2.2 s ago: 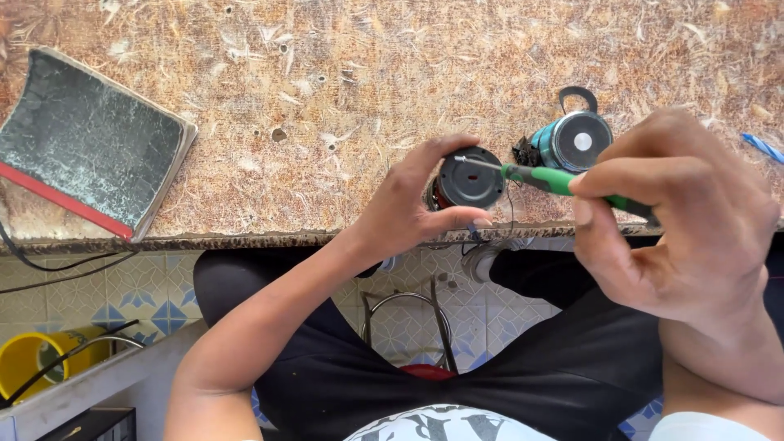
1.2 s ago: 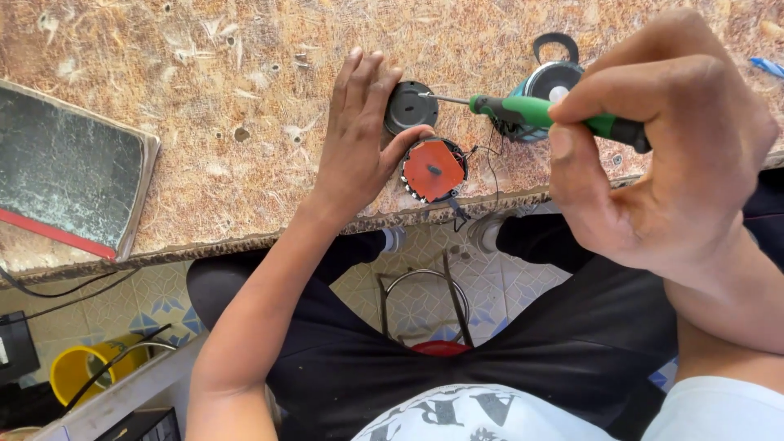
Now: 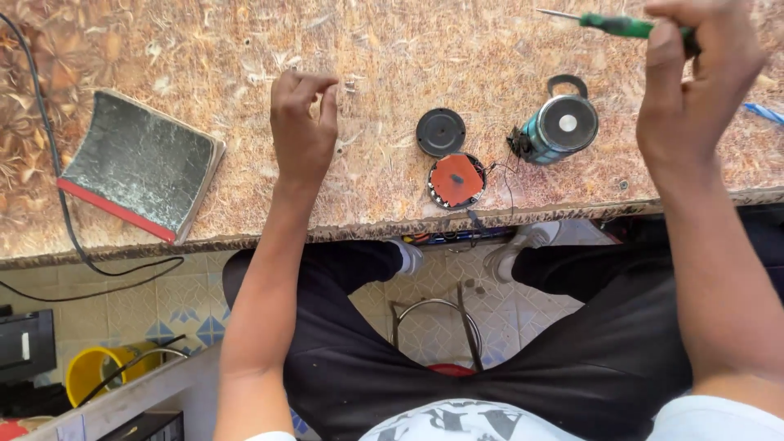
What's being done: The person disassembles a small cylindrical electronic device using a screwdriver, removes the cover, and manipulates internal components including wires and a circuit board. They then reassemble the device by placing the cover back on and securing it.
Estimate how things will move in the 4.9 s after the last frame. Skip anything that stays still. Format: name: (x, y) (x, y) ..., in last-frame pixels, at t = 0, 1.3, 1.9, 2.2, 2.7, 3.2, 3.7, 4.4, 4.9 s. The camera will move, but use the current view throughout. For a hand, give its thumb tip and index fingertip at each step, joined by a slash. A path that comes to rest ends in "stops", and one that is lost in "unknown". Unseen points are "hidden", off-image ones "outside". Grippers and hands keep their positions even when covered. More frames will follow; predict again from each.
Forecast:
green-handled screwdriver: (622, 26) (580, 97) (581, 98) (579, 98) (566, 97) (567, 98) (559, 100) (591, 103) (563, 101)
left hand: (336, 90)/(338, 81) (339, 106)/(336, 94) (323, 91)/(316, 75) (404, 195)/(399, 121) (484, 231)/(487, 143) (482, 215)/(488, 152) (486, 218)/(488, 153) (486, 228)/(487, 148) (447, 204)/(438, 139)
right hand: (661, 36)/(645, 22) (603, 99)/(592, 86) (612, 93)/(596, 85) (609, 98)/(590, 93) (605, 98)/(590, 95) (606, 100)/(592, 100) (611, 98)/(592, 105) (633, 94)/(612, 88) outside/(771, 290)

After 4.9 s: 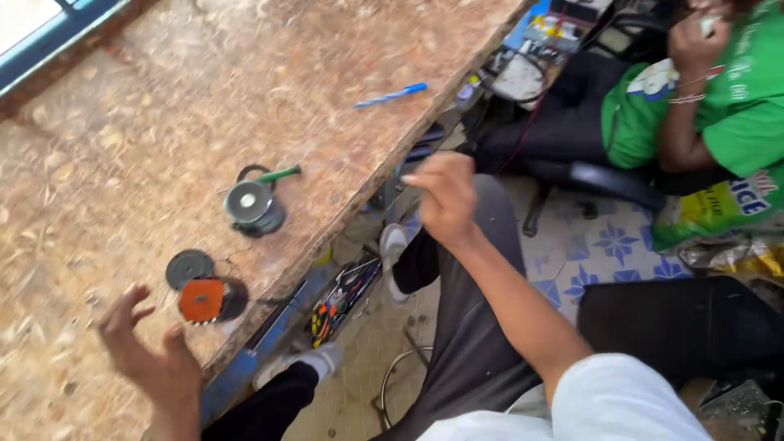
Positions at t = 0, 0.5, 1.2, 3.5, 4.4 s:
left hand: (172, 328)/(136, 292) (105, 313)/(107, 302) (200, 342)/(208, 327) (228, 345)/(230, 321) (258, 336)/(267, 318)
right hand: (432, 179)/(411, 183) (561, 277)/(554, 279) (551, 253)/(544, 242) unknown

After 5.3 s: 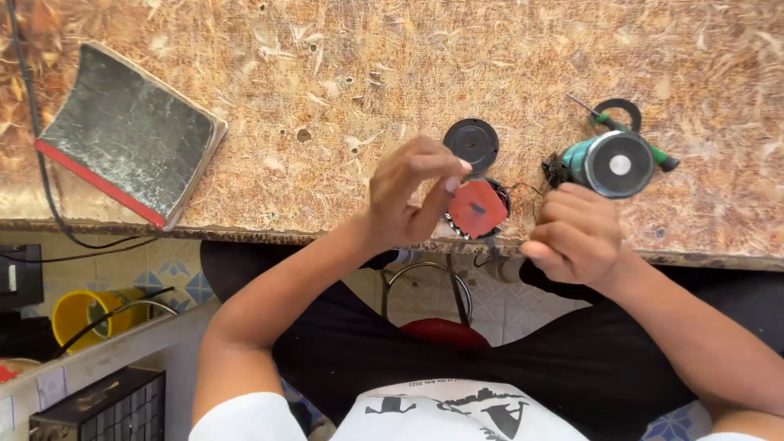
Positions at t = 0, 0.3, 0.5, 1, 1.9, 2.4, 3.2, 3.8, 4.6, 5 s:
orange circuit board: (477, 208) (477, 208) (477, 208) (477, 208) (477, 208) (477, 208) (478, 208) (475, 204) (472, 199) (476, 192)
small black switch cap: (477, 208) (477, 208) (477, 208) (477, 208) (477, 208) (477, 208) (477, 208) (477, 208) (473, 198) (477, 189)
left hand: (450, 173)/(468, 173) (462, 168)/(475, 153) (473, 184)/(485, 162) (476, 252)/(506, 206) (481, 255)/(510, 202) (473, 246)/(502, 194) (464, 205)/(484, 183) (458, 246)/(496, 174) (460, 239)/(501, 165) (469, 239)/(509, 159)
right hand: (522, 250)/(533, 244) (514, 242)/(520, 235) (512, 238)/(518, 233) (516, 234)/(524, 229) (527, 235)/(524, 225) (520, 230)/(520, 220) (508, 225)/(509, 219) (506, 215)/(505, 202) (502, 215)/(498, 191) (506, 210)/(504, 185)

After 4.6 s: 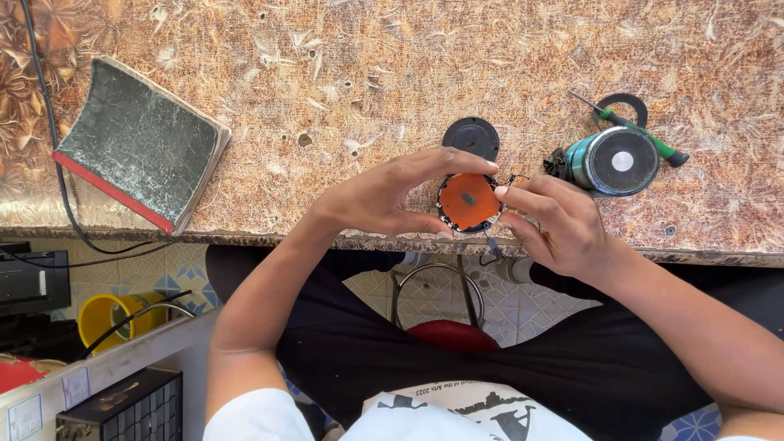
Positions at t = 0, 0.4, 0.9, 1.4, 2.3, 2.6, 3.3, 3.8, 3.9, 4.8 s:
black cylindrical speaker housing: (469, 205) (475, 203) (476, 202) (476, 198) (475, 195) (476, 195) (480, 203) (479, 190) (478, 176) (480, 174)
orange circuit board: (469, 200) (473, 193) (477, 179) (482, 176) (486, 184) (484, 187) (478, 201) (476, 190) (475, 175) (485, 167)
small black switch cap: (469, 198) (474, 190) (477, 174) (483, 170) (484, 174) (484, 177) (478, 198) (476, 187) (475, 174) (485, 164)
left hand: (456, 240)/(494, 165) (465, 241)/(502, 158) (468, 243)/(502, 149) (467, 241)/(500, 143) (467, 238)/(493, 143) (468, 238)/(496, 145) (471, 237)/(499, 167) (472, 230)/(494, 149) (474, 220)/(489, 135) (469, 218)/(458, 165)
right hand: (500, 215)/(494, 191) (504, 210)/(500, 185) (516, 195)/(507, 177) (519, 194)/(511, 178) (524, 202)/(523, 180) (524, 203)/(521, 182) (522, 205)/(516, 180) (503, 216)/(515, 182) (498, 206)/(515, 174) (515, 178)/(519, 185)

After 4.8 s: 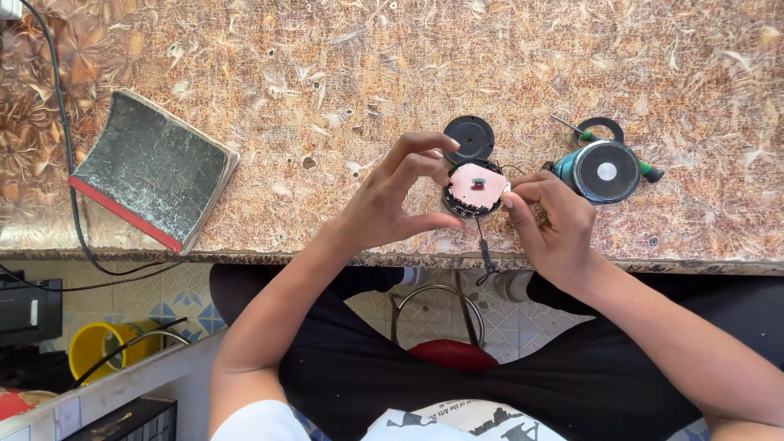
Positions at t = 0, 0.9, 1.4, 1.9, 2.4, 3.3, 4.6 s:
black cylindrical speaker housing: (473, 191) (479, 187) (477, 189) (473, 187) (474, 188) (474, 190) (468, 160)
orange circuit board: (478, 185) (481, 164) (487, 165) (479, 167) (481, 167) (478, 173) (438, 153)
small black switch cap: (478, 183) (479, 158) (450, 94) stops
left hand: (464, 232)/(453, 183) (467, 222)/(467, 212) (478, 219)/(473, 200) (464, 207)/(458, 199) (405, 147)/(407, 142) (448, 203)/(453, 195) (470, 197)/(444, 107)
right hand: (506, 194)/(510, 201) (514, 195)/(507, 170) (514, 195)/(507, 169) (512, 199)/(501, 176) (511, 201)/(501, 176) (508, 200)/(497, 179) (481, 208)/(490, 161)

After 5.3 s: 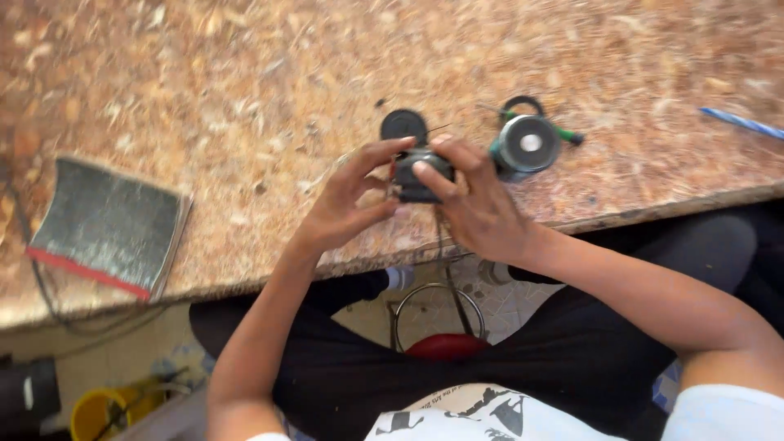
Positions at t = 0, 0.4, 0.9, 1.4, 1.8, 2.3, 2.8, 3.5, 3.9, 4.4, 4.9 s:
black cylindrical speaker housing: (423, 176) (421, 176) (445, 163) (456, 160) (452, 167) (466, 175) (442, 181) (423, 210) (421, 209) (416, 209) (413, 213)
orange circuit board: (393, 170) (375, 172) (403, 158) (425, 167) (419, 173) (439, 186) (416, 187) (403, 221) (390, 227) (369, 215) (367, 210)
black wrist strap: (441, 239) (431, 239) (428, 240) (429, 240) (436, 241) (442, 243) (314, 153) (272, 156) stops
left hand: (406, 209)/(408, 140) (366, 184)/(397, 144) (405, 195)/(396, 145) (415, 185)/(416, 180) (358, 161)/(366, 155) (429, 194)/(426, 189) (318, 153)/(318, 141) (392, 270)/(400, 184) (400, 264)/(417, 204) (374, 256)/(382, 184) (369, 252)/(376, 174)
right hand: (435, 199)/(417, 164) (440, 188)/(406, 173) (438, 194)/(468, 134) (447, 199)/(481, 127) (442, 205)/(471, 134) (452, 218)/(487, 139) (439, 224)/(442, 144) (430, 247)/(421, 181) (431, 245)/(420, 182) (437, 239)/(413, 177) (438, 237)/(400, 174)

